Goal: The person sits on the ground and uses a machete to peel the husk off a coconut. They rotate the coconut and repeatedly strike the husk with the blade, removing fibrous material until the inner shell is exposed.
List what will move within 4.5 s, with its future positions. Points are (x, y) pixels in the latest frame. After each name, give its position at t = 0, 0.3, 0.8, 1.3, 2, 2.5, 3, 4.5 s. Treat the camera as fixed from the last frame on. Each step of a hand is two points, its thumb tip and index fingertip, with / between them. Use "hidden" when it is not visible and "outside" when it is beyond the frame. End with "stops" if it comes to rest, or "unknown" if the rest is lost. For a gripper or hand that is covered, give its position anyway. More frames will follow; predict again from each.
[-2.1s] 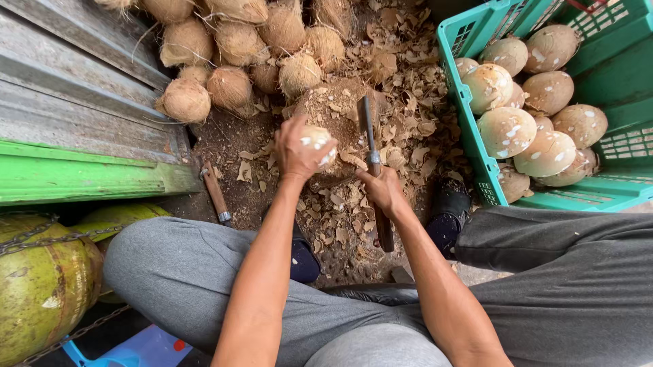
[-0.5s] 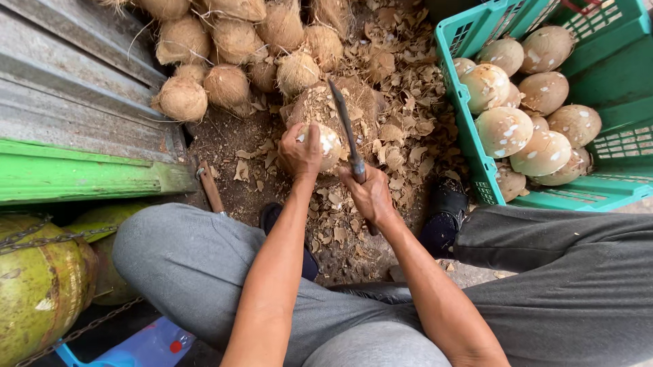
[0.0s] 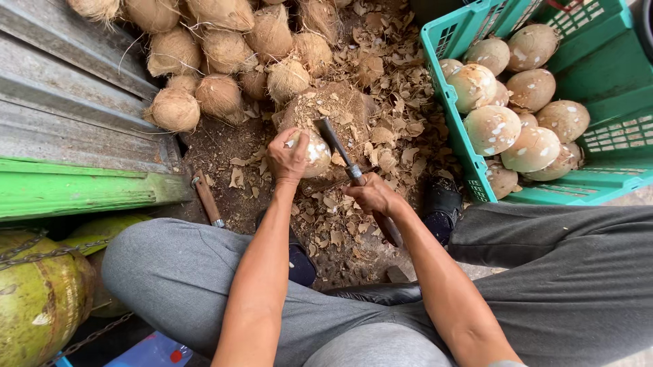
pale partly shelled coconut: (309, 154) (311, 154) (307, 153) (309, 145) (309, 139) (309, 145) (306, 142) (314, 149)
machete with wooden handle: (356, 176) (360, 179) (350, 183) (355, 177) (368, 171) (367, 172) (365, 168) (348, 169)
left hand: (303, 132)/(302, 134) (306, 134)/(304, 136) (306, 130)/(280, 129) (325, 143)/(296, 122) (306, 126)/(285, 111) (319, 142)/(298, 121) (318, 134)/(294, 121) (303, 125)/(305, 127)
right hand: (345, 191)/(357, 197) (347, 195)/(356, 197) (338, 194)/(350, 199) (338, 185)/(344, 190) (355, 177)/(362, 187) (353, 178)/(362, 187) (351, 174)/(359, 181) (340, 168)/(343, 184)

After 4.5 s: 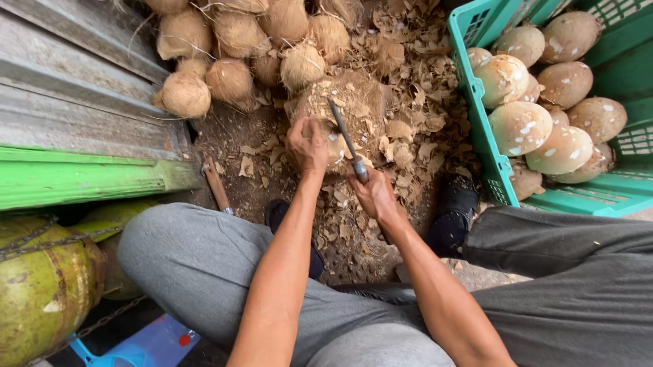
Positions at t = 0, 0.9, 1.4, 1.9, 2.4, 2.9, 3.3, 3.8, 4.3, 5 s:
machete with wooden handle: (359, 166) (365, 159) (369, 152) (360, 161) (366, 159) (361, 164) (358, 170) (371, 156) (374, 153) (378, 159)
left hand: (315, 118)/(316, 120) (313, 116)/(314, 122) (315, 113)/(318, 116) (317, 118)/(314, 122) (314, 120)/(310, 125) (316, 122)/(311, 123) (318, 122)/(310, 122) (317, 123)/(314, 124) (319, 126)/(319, 121) (332, 143)/(313, 115)
right hand: (351, 165)/(354, 182) (352, 162)/(362, 178) (354, 159)/(365, 175) (351, 172)/(351, 181) (354, 172)/(365, 181) (351, 178)/(355, 188) (340, 175)/(350, 189) (350, 162)/(360, 179) (352, 162)/(360, 180) (365, 167)/(375, 174)

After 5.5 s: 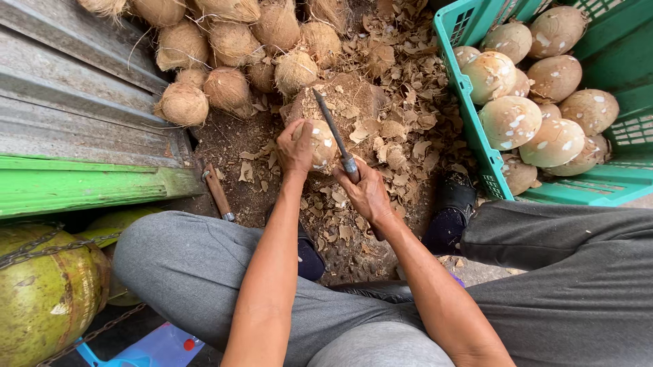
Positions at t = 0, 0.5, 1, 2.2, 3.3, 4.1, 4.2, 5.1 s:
pale partly shelled coconut: (317, 145) (310, 145) (310, 142) (312, 145) (306, 150) (311, 139) (311, 139) (299, 142)
machete with wooden handle: (350, 166) (360, 164) (356, 161) (346, 170) (343, 171) (360, 163) (360, 163) (372, 153)
left hand: (309, 121)/(308, 124) (300, 125)/(300, 121) (298, 118)/(301, 118) (302, 124)/(303, 125) (304, 127)/(300, 123) (325, 136)/(303, 120) (324, 136)/(304, 119) (294, 133)/(289, 116)
right hand: (338, 172)/(347, 181) (345, 171)/(350, 183) (342, 164)/(353, 180) (332, 171)/(345, 188) (335, 181)/(339, 191) (345, 177)/(363, 182) (346, 177)/(363, 183) (363, 162)/(370, 174)

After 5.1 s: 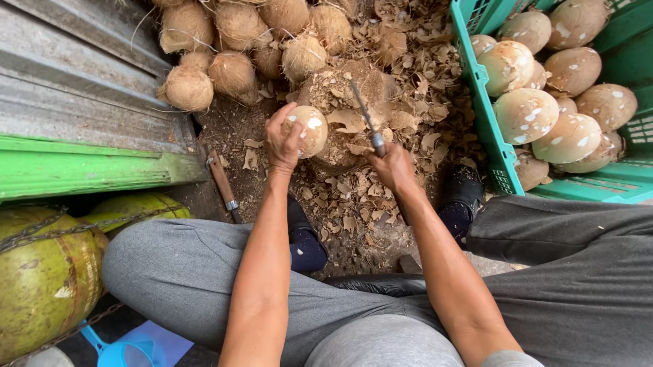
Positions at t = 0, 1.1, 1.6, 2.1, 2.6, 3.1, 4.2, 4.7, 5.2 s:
pale partly shelled coconut: (304, 131) (311, 140) (317, 129) (323, 127) (326, 128) (325, 134) (321, 132) (319, 141) (319, 133)
machete with wooden handle: (377, 144) (363, 149) (365, 146) (367, 155) (354, 158) (365, 154) (367, 153) (360, 159) (346, 162)
left hand: (300, 122)/(294, 105) (329, 150)/(298, 116) (296, 102)/(307, 118) (298, 102)/(307, 108) (318, 102)/(315, 114) (303, 109)/(311, 106) (301, 112)/(311, 109) (303, 117)/(304, 112) (301, 110)/(303, 120)
right hand: (368, 153)/(375, 165) (354, 162)/(369, 171) (353, 154)/(363, 166) (360, 157)/(366, 172) (348, 160)/(358, 175) (351, 158)/(362, 172) (353, 157)/(356, 167) (346, 162)/(360, 177) (342, 166)/(352, 178)

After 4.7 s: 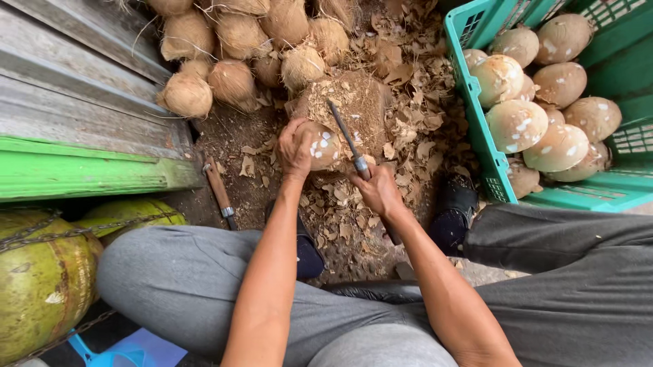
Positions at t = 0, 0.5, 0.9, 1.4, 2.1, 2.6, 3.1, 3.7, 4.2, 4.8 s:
machete with wooden handle: (361, 166) (347, 168) (357, 161) (360, 161) (361, 172) (361, 165) (353, 172) (363, 153) (359, 166) (359, 168)
left hand: (305, 123)/(305, 117) (302, 116)/(303, 126) (301, 117)/(303, 119) (290, 120)/(297, 126) (301, 125)/(300, 126) (290, 123)/(296, 140) (294, 122)/(305, 130) (304, 120)/(308, 133) (300, 119)/(304, 127) (297, 121)/(301, 127)

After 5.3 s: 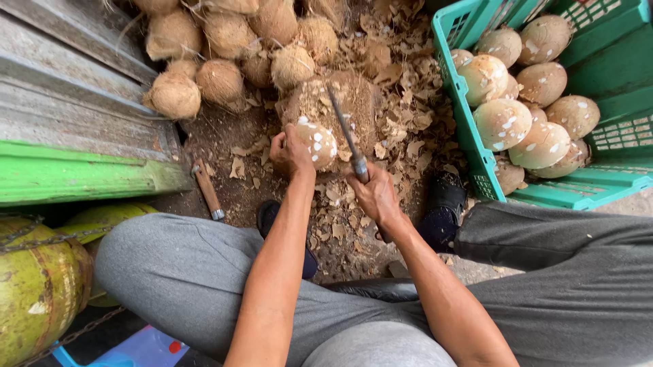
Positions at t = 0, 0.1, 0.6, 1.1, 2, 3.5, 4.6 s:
left hand: (290, 126)/(295, 136) (288, 126)/(295, 137) (291, 127)/(295, 139) (288, 127)/(294, 139) (293, 127)/(295, 140) (322, 166)/(299, 120) (295, 123)/(300, 130)
right hand: (349, 171)/(358, 187) (345, 176)/(358, 193) (344, 181)/(355, 197) (360, 170)/(359, 183) (349, 177)/(366, 193) (353, 184)/(364, 183) (350, 176)/(353, 193)

